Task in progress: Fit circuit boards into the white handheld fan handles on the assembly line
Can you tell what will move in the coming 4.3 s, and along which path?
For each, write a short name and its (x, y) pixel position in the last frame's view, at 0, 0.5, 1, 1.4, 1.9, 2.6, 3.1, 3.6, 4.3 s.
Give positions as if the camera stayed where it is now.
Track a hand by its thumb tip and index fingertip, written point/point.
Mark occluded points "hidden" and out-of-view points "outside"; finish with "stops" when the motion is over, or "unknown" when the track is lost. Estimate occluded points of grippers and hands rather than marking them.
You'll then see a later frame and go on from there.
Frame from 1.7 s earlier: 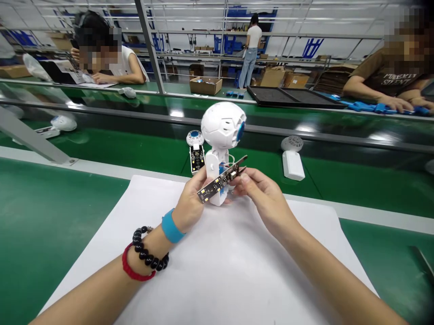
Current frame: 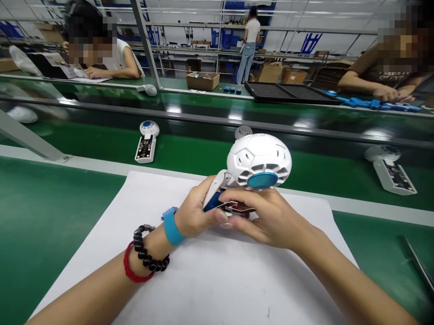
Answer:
white handheld fan with circuit board: (244, 176) (236, 172) (228, 168) (234, 171) (240, 174) (233, 167) (238, 167) (241, 172) (256, 174)

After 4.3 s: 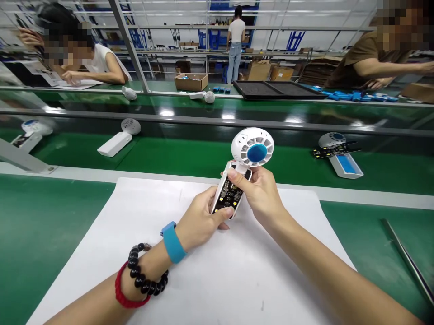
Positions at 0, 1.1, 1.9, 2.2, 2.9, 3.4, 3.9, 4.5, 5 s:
white handheld fan with circuit board: (241, 172) (194, 183) (237, 147) stops
white handheld fan with circuit board: (340, 155) (340, 155) (340, 155) (276, 149) (171, 168) (202, 170) (211, 181) (210, 182) (203, 182)
left hand: (243, 207)/(232, 198) (202, 169)/(201, 171) (202, 169)/(205, 169) (204, 171)/(206, 170) (198, 169)/(207, 171) (206, 174)/(219, 182) (207, 170)/(224, 190) (203, 169)/(220, 183) (197, 174)/(217, 180)
right hand: (226, 169)/(230, 171) (199, 199)/(203, 173) (253, 165)/(246, 154) (266, 163)/(292, 140) (207, 191)/(206, 169) (227, 165)/(229, 170) (229, 170)/(229, 170) (229, 175)/(226, 176) (224, 180)/(224, 182)

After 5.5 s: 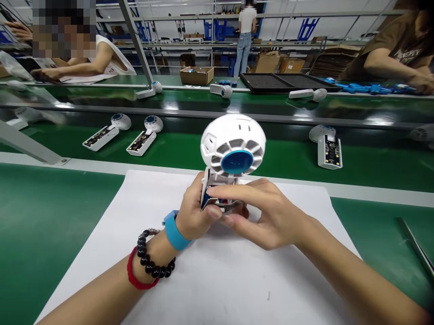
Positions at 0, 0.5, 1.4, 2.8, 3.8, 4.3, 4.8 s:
white handheld fan with circuit board: (228, 164) (234, 168) (225, 161) (238, 170) (208, 170) (234, 143) (223, 141)
white handheld fan: (424, 136) (424, 136) (424, 136) (424, 136) (424, 136) (424, 136) (323, 131)
left hand: (217, 209)/(225, 185) (221, 212)/(226, 187) (214, 198)/(222, 175) (246, 193)/(237, 187) (211, 164)/(211, 165) unknown
right hand: (224, 214)/(208, 198) (224, 215)/(214, 199) (225, 198)/(218, 190) (234, 163)/(232, 172) (218, 193)/(212, 174) (243, 163)/(244, 151) (299, 153)/(300, 141)

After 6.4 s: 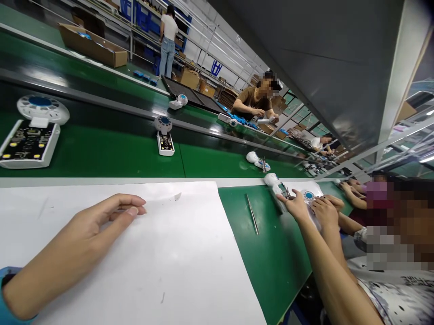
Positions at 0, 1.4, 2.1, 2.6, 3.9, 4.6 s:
white fan with exposed blue battery: hidden (195, 225) (188, 243) (187, 241) (170, 243) (189, 240)
black circuit board: hidden (206, 211) (205, 224) (197, 223) (193, 227) (202, 228)
left hand: (142, 209)/(140, 206) (188, 227)/(190, 226) (184, 220)/(185, 227) (184, 224)/(184, 237) (177, 223)/(181, 234) (188, 239)/(188, 224)
right hand: (277, 194)/(291, 188) (204, 214)/(198, 205) (198, 226)/(187, 227) (197, 228)/(191, 241) (192, 229)/(185, 241) (200, 224)/(191, 233)

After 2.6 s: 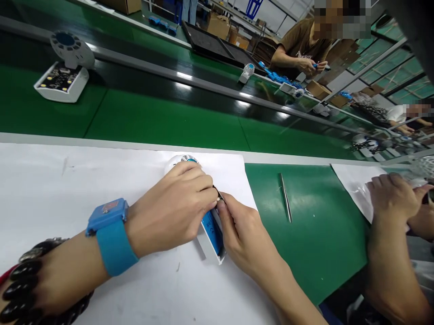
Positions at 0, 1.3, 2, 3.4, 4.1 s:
white fan with exposed blue battery: (207, 219) (193, 219) (205, 217) (191, 206) (186, 209)
black circuit board: (220, 199) (215, 202) (224, 205) (203, 198) (205, 205)
left hand: (205, 198)/(204, 211) (197, 196)/(201, 207) (209, 215)/(209, 198) (189, 188)/(190, 197) (184, 187)/(188, 197)
right hand: (219, 204)/(212, 215) (213, 204)/(205, 214) (222, 200)/(212, 207) (208, 200)/(193, 185) (208, 202)/(197, 186)

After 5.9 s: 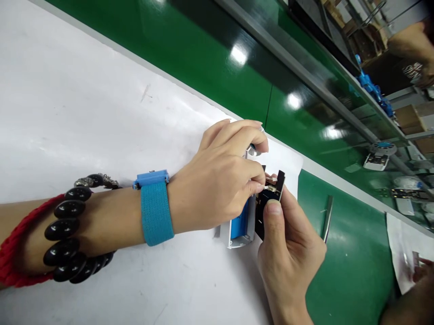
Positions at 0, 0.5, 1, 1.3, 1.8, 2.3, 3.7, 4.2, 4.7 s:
white fan with exposed blue battery: (241, 208) (242, 210) (244, 219) (244, 219) (244, 219) (244, 219) (243, 199) (244, 202) (246, 203)
black circuit board: (269, 204) (269, 196) (272, 213) (286, 225) (302, 220) (300, 218) (279, 207) (271, 210) (270, 203)
left hand: (257, 175)/(256, 190) (257, 173)/(255, 190) (263, 175)/(252, 189) (273, 182)/(286, 187) (273, 179)/(256, 185) (269, 172)/(256, 196) (258, 173)/(256, 185) (259, 177)/(256, 190) (260, 175)/(258, 190)
right hand: (268, 206)/(274, 180) (264, 206)/(274, 177) (280, 206)/(277, 184) (289, 215)/(300, 183) (311, 205)/(320, 188) (312, 200)/(313, 182) (290, 205)/(289, 178) (280, 200)/(259, 179) (267, 206)/(275, 177)

